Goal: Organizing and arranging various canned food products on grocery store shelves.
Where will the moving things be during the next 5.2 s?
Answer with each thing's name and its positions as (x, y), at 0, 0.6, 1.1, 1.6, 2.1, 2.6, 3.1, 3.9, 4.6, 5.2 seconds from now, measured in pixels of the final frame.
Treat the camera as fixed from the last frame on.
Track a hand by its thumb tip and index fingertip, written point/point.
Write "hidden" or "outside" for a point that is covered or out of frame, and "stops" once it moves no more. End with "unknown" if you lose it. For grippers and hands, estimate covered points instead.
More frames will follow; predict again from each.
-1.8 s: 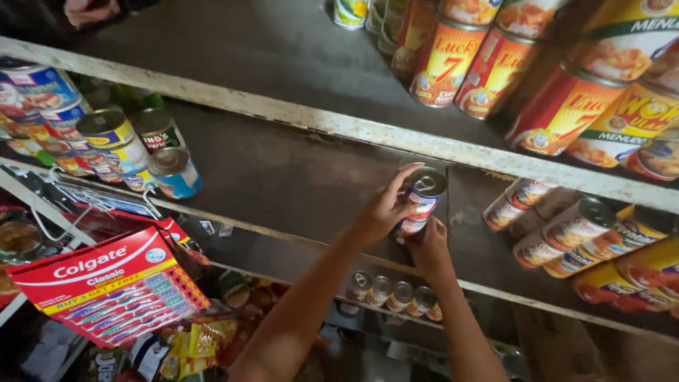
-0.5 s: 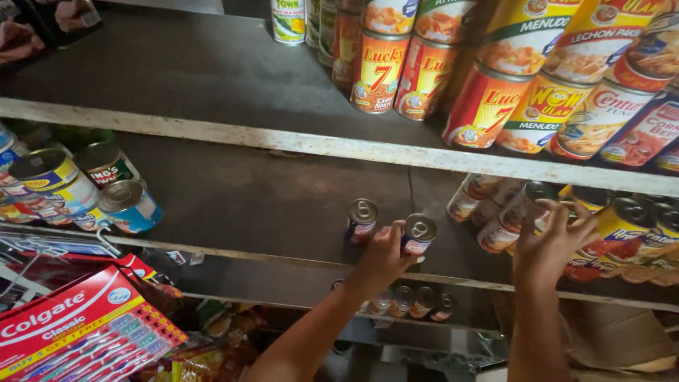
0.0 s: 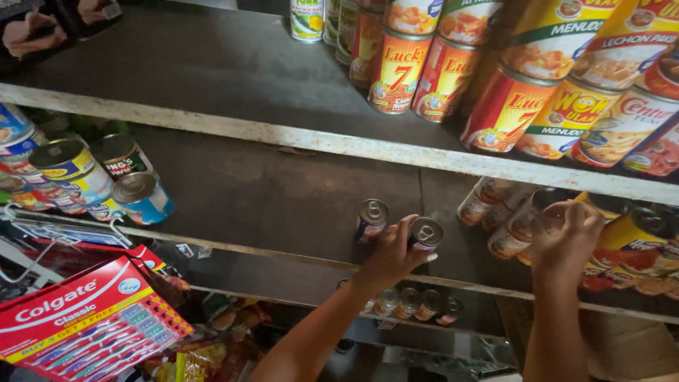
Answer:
blue Purefoods corned beef can: (423, 237) (418, 231) (415, 233) (419, 242) (424, 244) (420, 253) (316, 82) (320, 44) (325, 21) (327, 13)
white Century Tuna can: (541, 215) (451, 211) (438, 216) (440, 216) (443, 218) (487, 163) outside outside outside outside
left hand: (432, 256)/(417, 220) (433, 249)/(424, 214) (433, 252)/(421, 216) (428, 259)/(420, 227) (424, 250)/(419, 224) (416, 253)/(396, 198) (308, 49)/(300, 22) (307, 48)/(298, 36) (311, 11)/(312, 0) (322, 16)/(321, 8)
right hand: (533, 219)/(550, 218) (464, 217)/(485, 197) (441, 228)/(461, 191) (437, 239)/(443, 212) (440, 247)/(446, 227) (464, 235)/(483, 183) (327, 35)/(327, 9) (323, 84)/(326, 66) (317, 70)/(313, 55) (324, 75)/(327, 62)

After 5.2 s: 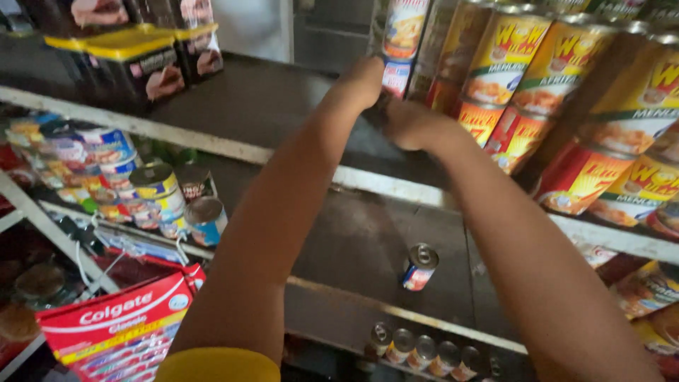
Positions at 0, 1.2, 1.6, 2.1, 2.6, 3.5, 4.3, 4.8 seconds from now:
blue Purefoods corned beef can: (419, 267) (418, 270) (417, 274) (418, 277) (418, 275) (452, 260) (383, 135) (402, 107)
white Century Tuna can: (405, 28) hidden (412, 59) (412, 59) (412, 59) (412, 59) hidden hidden
white Century Tuna can: hidden (564, 301) (508, 274) (435, 246) (432, 246) (526, 168) (404, 55) (419, 43)
left hand: (387, 82)/(386, 76) (420, 289)/(412, 256) (420, 288)/(417, 253) (419, 277)/(415, 248) (419, 278)/(417, 250) (439, 246)/(421, 205) (375, 138)/(356, 115) (383, 100)/(383, 95)
right hand: (388, 129)/(390, 118) (539, 305)/(580, 296) (500, 284)/(521, 269) (422, 270)/(436, 238) (421, 275)/(434, 250) (500, 239)/(516, 205) (404, 146)/(423, 120) (398, 139)/(405, 116)

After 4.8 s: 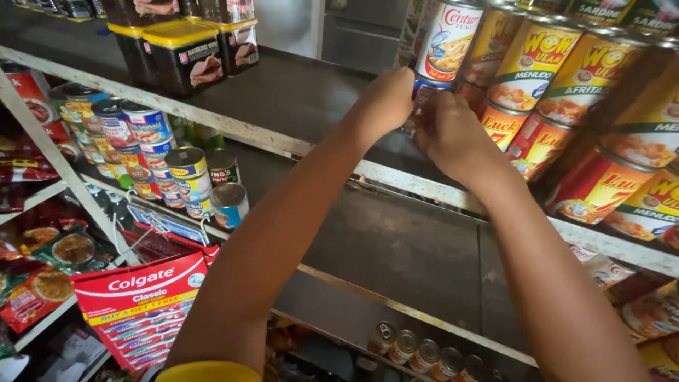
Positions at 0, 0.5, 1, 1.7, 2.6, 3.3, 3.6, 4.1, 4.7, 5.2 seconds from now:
blue Purefoods corned beef can: (426, 104) (429, 89) (427, 97) stops
white Century Tuna can: (559, 254) (559, 254) (559, 254) (548, 262) (539, 257) (452, 232) (452, 241) stops
yellow Argentina meat loaf can: (661, 298) (661, 298) (661, 298) (661, 298) (652, 308) (443, 271) (434, 274) stops
left hand: (408, 97)/(409, 92) (417, 78)/(418, 74) (494, 285)/(509, 274) (559, 273)/(554, 249) (539, 248)/(531, 236) (450, 237)/(443, 204) (452, 249)/(448, 214) (457, 259)/(451, 217) (438, 284)/(443, 254) (437, 264)/(435, 244)
right hand: (420, 133)/(428, 112) (414, 128)/(425, 106) (509, 289)/(511, 272) (654, 348)/outside (656, 304)/outside (430, 272)/(452, 251) (422, 278)/(436, 252) (421, 279)/(439, 254) (424, 282)/(440, 259) (437, 280)/(452, 257)

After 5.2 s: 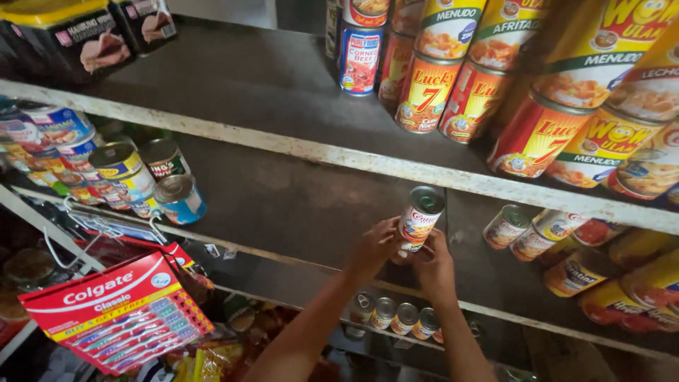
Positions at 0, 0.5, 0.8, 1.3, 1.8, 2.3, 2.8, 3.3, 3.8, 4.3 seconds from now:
white Century Tuna can: (421, 214) (432, 244) (456, 213) (388, 9) outside outside outside outside outside outside
yellow Argentina meat loaf can: (406, 247) (415, 277) (391, 260) (362, 95) (344, 75) (306, 40) (317, 29) (330, 29) (323, 33) (323, 33)
white Century Tuna can: (559, 223) (559, 223) (559, 223) (559, 223) (559, 223) (559, 223) (559, 223) (559, 223) (559, 223) (577, 238)
left hand: (404, 237)/(403, 216) (410, 275)/(404, 235) (413, 284)/(392, 213) (371, 46)/(362, 21) (351, 75)/(333, 46) (314, 39)/(295, 10) (321, 27)/outside (326, 21)/outside (449, 307)/(459, 314) (573, 245)/(559, 215)
right hand: (407, 253)/(420, 228) (412, 283)/(424, 262) (400, 289)/(426, 244) (361, 98)/(382, 59) (351, 112)/(372, 83) (297, 119)/(291, 63) (297, 94)/(307, 45) (297, 104)/(301, 54) (519, 275)/(522, 257) (601, 307)/(628, 290)

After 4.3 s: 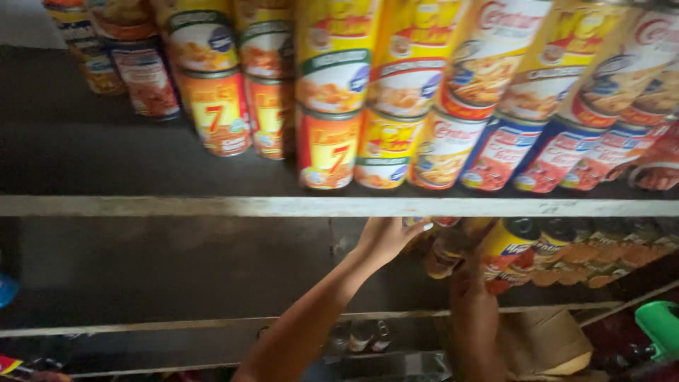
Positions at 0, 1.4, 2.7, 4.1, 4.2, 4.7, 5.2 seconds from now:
white Century Tuna can: (416, 223) (408, 236) (245, 227) (262, 233) (261, 233) (258, 242) outside
yellow Argentina meat loaf can: (446, 255) (436, 240) (269, 260) (264, 270) (263, 269) (259, 276) outside
left hand: (423, 226)/(409, 201) (411, 252)/(389, 224) (266, 247)/(249, 213) (262, 260)/(262, 234) (261, 259)/(259, 237) (251, 273)/(248, 246) outside
right hand: (457, 273)/(473, 252) (420, 249)/(438, 240) (254, 269)/(279, 238) (268, 274)/(275, 244) (267, 274)/(277, 242) (275, 283)/(284, 251) (22, 205)/(6, 122)

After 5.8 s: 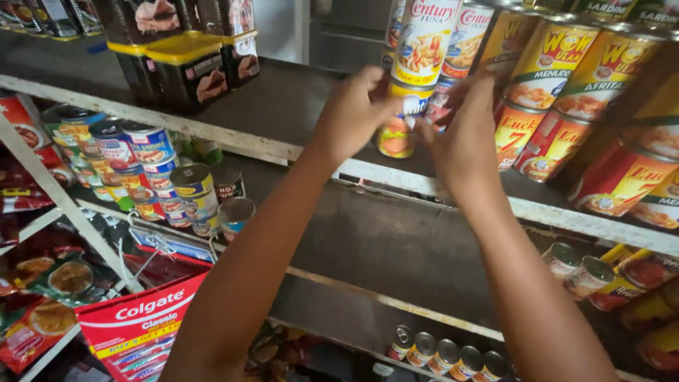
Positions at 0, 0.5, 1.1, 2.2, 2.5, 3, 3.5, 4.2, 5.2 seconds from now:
white Century Tuna can: (424, 40) (420, 30) (417, 21) hidden hidden hidden hidden hidden hidden
yellow Argentina meat loaf can: (403, 119) (402, 99) (403, 85) (399, 100) stops
white Century Tuna can: (559, 261) (559, 261) (559, 261) (559, 261) (559, 261) (559, 261) (531, 254) (463, 252) (461, 258)
yellow and red Argentina can: hidden hidden hidden hidden hidden (558, 253) (463, 272) (449, 277) (442, 284)
left hand: (404, 101)/(395, 83) (395, 100)/(386, 81) (395, 86)/(392, 72) (614, 286)/(608, 255) (676, 258)/(663, 254) (539, 260)/(520, 243) (459, 286)/(440, 253) (454, 287)/(445, 258) (445, 280)/(441, 256)
right hand: (413, 120)/(445, 91) (396, 124)/(412, 113) (398, 124)/(393, 113) outside outside (583, 281)/(611, 251) (533, 259)/(543, 230) (457, 263)/(473, 227) (456, 287)/(464, 265)

